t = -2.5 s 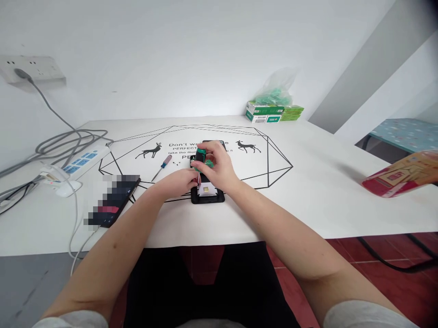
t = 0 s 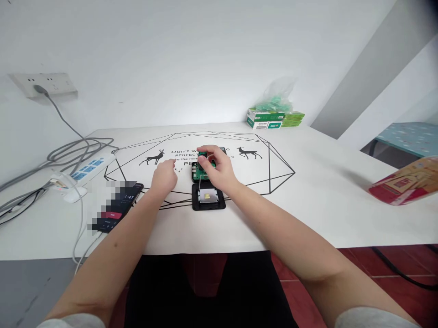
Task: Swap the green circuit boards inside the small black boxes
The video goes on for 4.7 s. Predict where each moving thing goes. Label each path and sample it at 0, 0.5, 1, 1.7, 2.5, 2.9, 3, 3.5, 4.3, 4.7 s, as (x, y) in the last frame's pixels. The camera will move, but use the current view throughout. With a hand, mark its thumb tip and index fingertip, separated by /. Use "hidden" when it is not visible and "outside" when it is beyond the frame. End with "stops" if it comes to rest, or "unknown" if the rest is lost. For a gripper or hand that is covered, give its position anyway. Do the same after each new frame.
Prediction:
green and black screwdriver: (201, 166) (201, 165) (203, 166) (202, 166) (203, 165) (205, 166) (203, 166) (201, 166) (213, 151) (213, 150)
left hand: (175, 170)/(179, 162) (177, 173)/(180, 169) (178, 175)/(180, 171) (179, 173)/(181, 175) (192, 170)/(190, 170) (198, 174)/(196, 172) (198, 176)/(196, 173) stops
right hand: (199, 156)/(198, 152) (202, 157)/(198, 149) (205, 157)/(199, 152) (200, 159)/(202, 154) (199, 160)/(201, 151) (198, 164)/(203, 154) (202, 162)/(200, 153) (198, 163)/(195, 152) (212, 150)/(219, 135) (213, 149)/(221, 135)

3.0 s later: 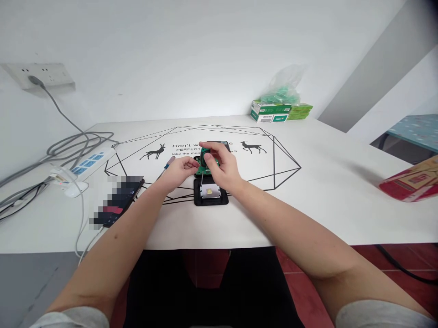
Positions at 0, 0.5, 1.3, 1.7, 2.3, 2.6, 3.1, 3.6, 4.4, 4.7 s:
green and black screwdriver: (204, 161) (202, 161) (215, 145) (215, 144) (217, 145) (217, 144) (217, 148) (219, 146) (200, 165) (201, 169)
left hand: (200, 171)/(197, 168) (198, 171)/(196, 168) (198, 172)/(196, 169) (198, 174)/(197, 170) (197, 172)/(196, 168) (197, 173)/(196, 168) (203, 180)/(201, 177) (202, 173)/(200, 174) (200, 194)/(205, 196) (199, 195)/(205, 197)
right hand: (204, 156)/(201, 148) (199, 158)/(196, 147) (214, 144)/(221, 128) (215, 143)/(223, 128) (219, 140)/(228, 128) (219, 140)/(228, 127) (218, 147)/(226, 130) (221, 148)/(230, 127) (202, 167)/(196, 151) (200, 169)/(193, 155)

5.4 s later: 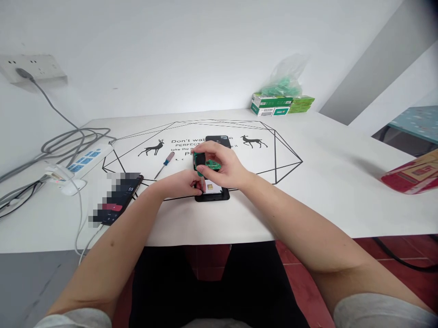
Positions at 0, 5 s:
left hand: (200, 194)/(205, 195) (200, 185)/(201, 167)
right hand: (200, 168)/(192, 153) (201, 158)/(199, 155)

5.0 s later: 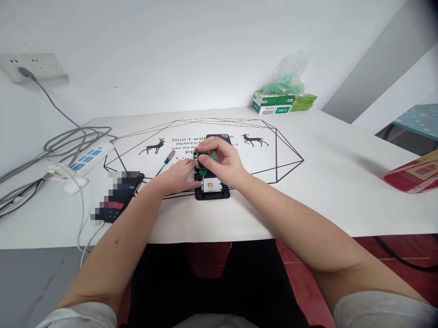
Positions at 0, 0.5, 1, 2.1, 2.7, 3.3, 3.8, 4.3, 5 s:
green and black screwdriver: (203, 166) (203, 165) (203, 160) (200, 149) (210, 143) (210, 146) (211, 145) (211, 144) (216, 147)
left hand: (200, 184)/(201, 166) (201, 184)/(202, 166) (192, 167)/(191, 156) (171, 152)/(168, 145) (184, 159)/(185, 156) (184, 159)/(187, 161) (183, 160)/(188, 161) (186, 161)/(189, 165) (213, 174)/(218, 171)
right hand: (201, 156)/(199, 153) (205, 152)/(190, 148) (198, 158)/(193, 143) (200, 152)/(200, 147) (214, 139)/(217, 136) (213, 142)/(215, 138) (215, 141)/(216, 137) (211, 139)/(217, 130) (213, 148)/(207, 129)

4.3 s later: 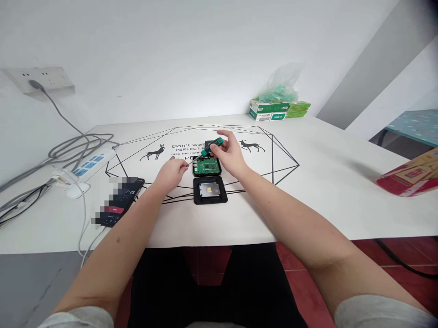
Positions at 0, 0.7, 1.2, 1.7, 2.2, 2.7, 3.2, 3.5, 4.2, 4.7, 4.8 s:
green and black screwdriver: (209, 149) (213, 153) (221, 159) (221, 159) (221, 159) (219, 161) (226, 161) stops
left hand: (185, 167)/(189, 170) (212, 179)/(217, 176) (204, 176)/(208, 174) (203, 177)/(207, 175) (202, 178)/(207, 176) (202, 178)/(206, 176) stops
right hand: (209, 145)/(215, 136) (211, 154)/(205, 136) (218, 162)/(214, 145) (218, 163)/(215, 146) (216, 163)/(214, 146) (216, 161)/(213, 150) (216, 159)/(227, 148) (222, 154)/(219, 146) (224, 149)/(223, 146) (220, 153)/(224, 147) (222, 152)/(221, 147)

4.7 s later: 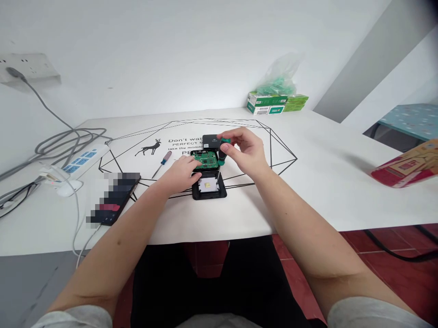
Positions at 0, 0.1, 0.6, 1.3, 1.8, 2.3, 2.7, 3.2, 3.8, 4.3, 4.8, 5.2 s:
green and black screwdriver: (222, 155) (223, 155) (222, 155) (222, 156) (224, 155) (225, 156) (220, 156) (219, 155) (243, 150) (242, 153) (240, 156) (240, 156)
black box lid with metal plate: (209, 185) (209, 185) (209, 185) (209, 185) (209, 185) (209, 185) (209, 185) (209, 185) (209, 188) (200, 169) (177, 145) (201, 159)
black box base with green circuit board: (206, 160) (206, 160) (206, 160) (206, 160) (206, 160) (206, 160) (206, 160) (206, 160) (206, 160) (206, 160) (205, 169) (207, 172)
left hand: (199, 174)/(202, 169) (200, 173)/(203, 169) (199, 173)/(202, 169) (199, 174)/(202, 169) (199, 174)/(202, 170) (201, 175)/(203, 171) (202, 176)/(203, 171) (210, 193)/(206, 187) (208, 195)/(202, 188) (201, 168)/(198, 166) (179, 141)/(176, 139) (201, 167)/(193, 150)
right hand: (219, 146)/(223, 140) (221, 146)/(219, 141) (225, 143)/(223, 141) (226, 143)/(218, 144) (216, 153)/(228, 142) (219, 147)/(226, 144) (222, 144)/(223, 141) (221, 149)/(221, 143) (236, 131)/(235, 135) (225, 151)/(226, 147) (211, 180)/(216, 179) (210, 176)/(200, 153)

